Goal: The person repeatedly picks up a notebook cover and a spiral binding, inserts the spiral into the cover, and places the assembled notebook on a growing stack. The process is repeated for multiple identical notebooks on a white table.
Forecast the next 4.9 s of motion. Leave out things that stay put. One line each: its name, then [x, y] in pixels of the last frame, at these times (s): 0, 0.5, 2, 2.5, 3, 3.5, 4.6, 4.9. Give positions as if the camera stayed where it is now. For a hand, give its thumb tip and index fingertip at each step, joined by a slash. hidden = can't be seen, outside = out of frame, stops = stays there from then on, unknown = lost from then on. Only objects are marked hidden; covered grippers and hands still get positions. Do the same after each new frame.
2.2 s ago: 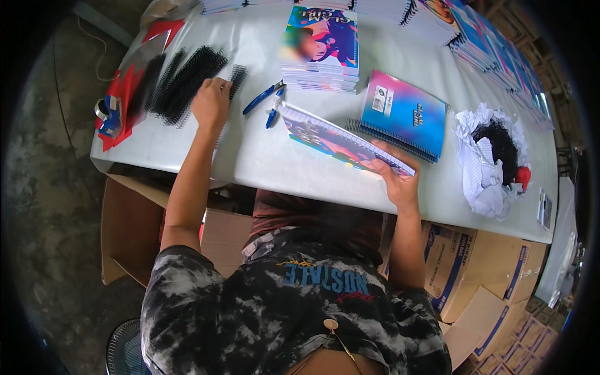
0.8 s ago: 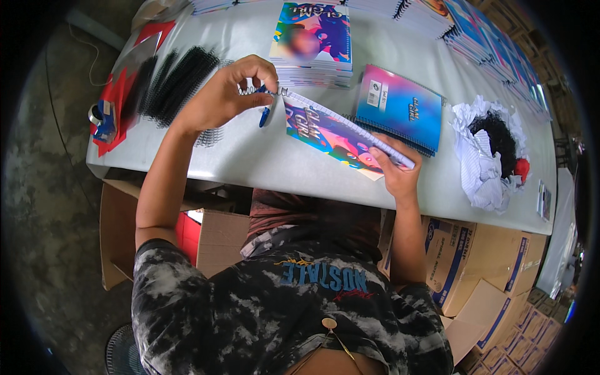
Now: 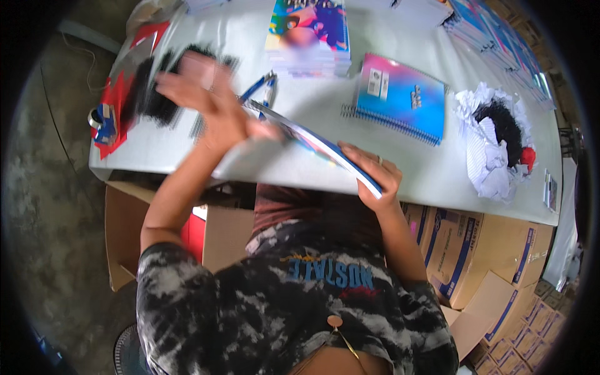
colorful Glam Girl notebook: [321, 147] [324, 150] [315, 140] [322, 157] [355, 164] [360, 166] [403, 92] [403, 92]
colorful Glam Girl notebook: [307, 24] [307, 24] [307, 24] [307, 24] [307, 24] [307, 24] [304, 22] [333, 42]
black spiral binding coil: [255, 106] [246, 101] [284, 114] [256, 111] [366, 117] [389, 144] [409, 64] [409, 64]
left hand: [272, 140]/[217, 85] [296, 186]/[271, 129] [331, 214]/[339, 160] [345, 194]/[340, 132] [334, 123]/[338, 107] [361, 122]/[365, 113] [298, 58]/[304, 34] [304, 72]/[318, 51]
right hand: [354, 165]/[346, 151] [341, 171]/[340, 155] [328, 160]/[327, 136] [314, 170]/[313, 141] [360, 138]/[363, 116] [367, 141]/[382, 131] [438, 129]/[454, 118] [357, 133]/[364, 102]

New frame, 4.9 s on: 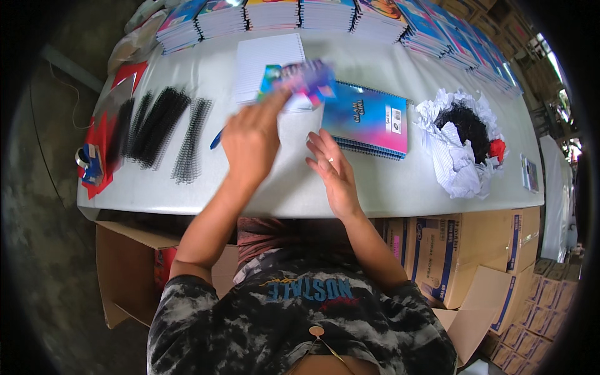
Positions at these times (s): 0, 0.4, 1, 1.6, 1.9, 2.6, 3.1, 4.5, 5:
colorful Glam Girl notebook: [292, 80] [261, 64] [288, 136] [294, 169] [295, 163] [293, 152] [292, 159] [287, 187] [286, 190]
black spiral binding coil: hidden hidden hidden hidden [193, 118] [222, 127] [208, 134] [219, 153] [216, 147]
left hand: [269, 110]/[280, 90] [269, 94]/[273, 81] [313, 200]/[326, 179] [257, 173]/[249, 150] [201, 131]/[190, 127] [217, 134]/[227, 137] [227, 132]/[224, 137] [251, 219]/[217, 165] [279, 218]/[262, 166]
right hand: [322, 160]/[327, 131] [308, 172]/[309, 150] [338, 155]/[336, 142] [322, 175]/[324, 164] [322, 179]/[322, 167] [329, 158]/[328, 142] [329, 167]/[325, 152] [306, 194]/[300, 178] [303, 201]/[299, 183]

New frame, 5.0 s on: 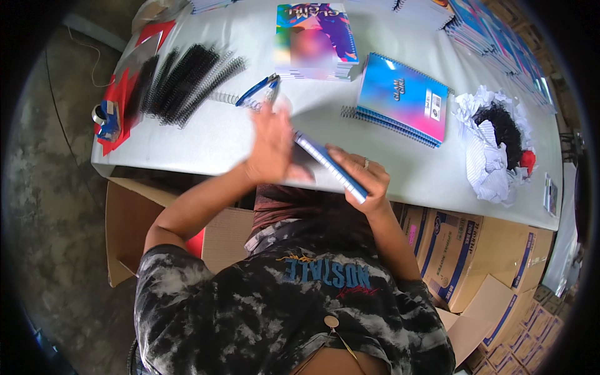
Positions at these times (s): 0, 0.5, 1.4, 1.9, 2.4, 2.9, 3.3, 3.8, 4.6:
colorful Glam Girl notebook: [319, 157] [306, 155] [316, 151] [343, 161] [341, 163] [396, 149] [407, 93] stops
colorful Glam Girl notebook: [315, 34] [315, 34] [315, 34] [315, 34] [315, 34] [315, 34] [315, 34] [327, 51] [348, 128]
black spiral binding coil: [246, 103] [287, 146] [281, 116] [363, 119] [379, 144] [436, 128] [404, 119] [393, 116] [393, 116]
left hand: [305, 187]/[295, 129] [322, 189]/[300, 116] [340, 200]/[343, 150] [327, 125]/[332, 107] [336, 124]/[341, 117] [382, 113]/[372, 73] [365, 98]/[351, 84] [322, 91]/[331, 76] [217, 74]/[209, 73]
right hand: [333, 172]/[333, 152] [323, 169]/[319, 150] [313, 163]/[314, 134] [351, 140]/[353, 109] [347, 135]/[361, 127] [439, 134]/[455, 125] [435, 128]/[451, 126] [405, 128]/[410, 116] [376, 148]/[376, 128]

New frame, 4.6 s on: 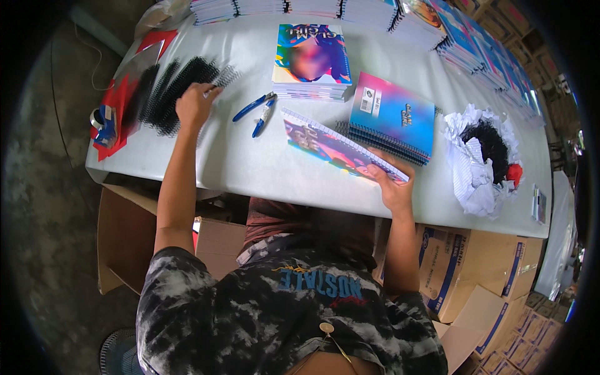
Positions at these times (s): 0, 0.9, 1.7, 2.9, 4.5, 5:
colorful Glam Girl notebook: [341, 148] [341, 144] [326, 156] [309, 175] [297, 163] [316, 199]
black spiral binding coil: [214, 86] [256, 110] [260, 101] [252, 134] [278, 145] [364, 147]
left hand: [218, 89]/[210, 88] [279, 100]/[277, 103] [299, 164]/[284, 111] [291, 202]/[270, 146] [315, 237]/[327, 191] [308, 197]/[304, 149]
right hand: [367, 168]/[368, 149] [373, 159]/[372, 144] [355, 174]/[353, 157] [329, 187]/[323, 172] [306, 181]/[307, 151] [299, 222]/[315, 143]

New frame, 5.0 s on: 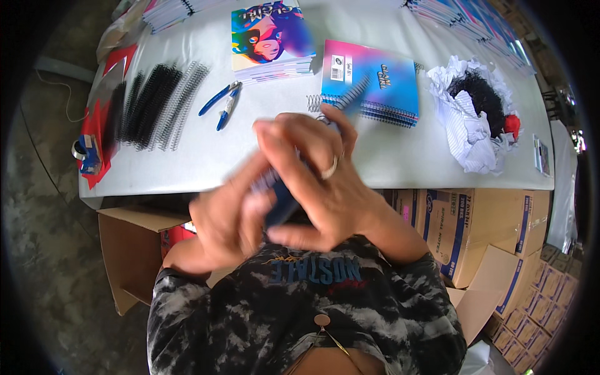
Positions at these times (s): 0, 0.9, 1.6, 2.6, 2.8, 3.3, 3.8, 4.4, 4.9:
colorful Glam Girl notebook: [286, 183] [359, 130] [373, 77] [377, 70] stops
colorful Glam Girl notebook: [272, 34] [272, 34] [272, 34] [268, 32] [304, 89] [324, 117] [322, 116] [321, 121] [305, 134]
black spiral binding coil: [328, 114] [393, 104] [382, 49] [382, 43] stops
black spiral binding coil: hidden hidden hidden hidden hidden [187, 82] [245, 96] [230, 91] [236, 99]
left hand: [275, 183]/[262, 131] [329, 107]/[328, 89] [331, 73]/[321, 86] [278, 60]/[275, 45] [305, 131]/[315, 109] [194, 89]/[185, 86] [237, 98]/[244, 104] [240, 101]/[245, 78] [265, 127]/[232, 72]
right hand: [272, 211]/[268, 122] [401, 113]/[416, 105] [415, 88]/[420, 91] [418, 95]/[438, 88] [344, 116]/[348, 95] [358, 129]/[359, 110] [355, 126]/[355, 109] [351, 130]/[347, 114] [339, 143]/[329, 126]

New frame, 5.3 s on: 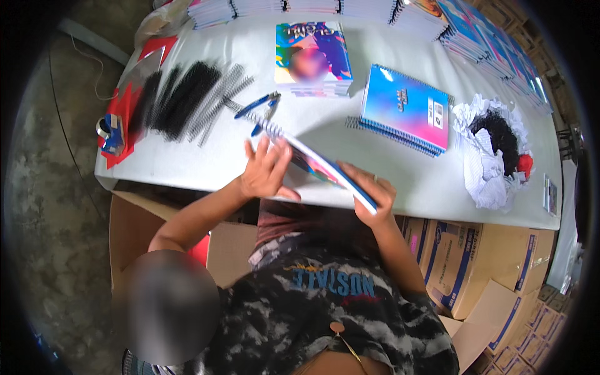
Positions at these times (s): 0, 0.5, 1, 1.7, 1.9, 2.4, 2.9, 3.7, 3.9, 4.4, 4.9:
colorful Glam Girl notebook: [323, 167] [314, 178] [308, 174] [322, 178] [306, 162] [317, 135] [340, 169] [429, 82] [412, 104] stops
colorful Glam Girl notebook: [312, 53] [312, 53] [312, 53] [312, 53] [312, 53] [312, 53] [312, 53] [312, 53] [312, 53] [337, 109] [350, 149]
black spiral binding coil: [251, 115] [230, 129] [251, 138] [258, 126] [281, 142] [305, 114] [357, 128] [416, 113] [402, 129] stops
left hand: [284, 155]/[251, 113] [305, 207]/[292, 154] [307, 196]/[278, 124] [321, 216]/[308, 147] [333, 221]/[324, 149] [347, 216]/[332, 157] [329, 120]/[336, 115] [379, 88]/[363, 86] [365, 106]/[351, 90] [331, 153]/[343, 135] [226, 93]/[216, 92]
right hand: [349, 179]/[343, 163] [333, 189]/[329, 171] [337, 185]/[326, 170] [320, 181]/[317, 159] [318, 177]/[316, 154] [324, 174]/[333, 138] [344, 138]/[351, 132] [452, 129]/[464, 122] [438, 140]/[451, 133] [380, 138]/[380, 120] [378, 161]/[378, 142]

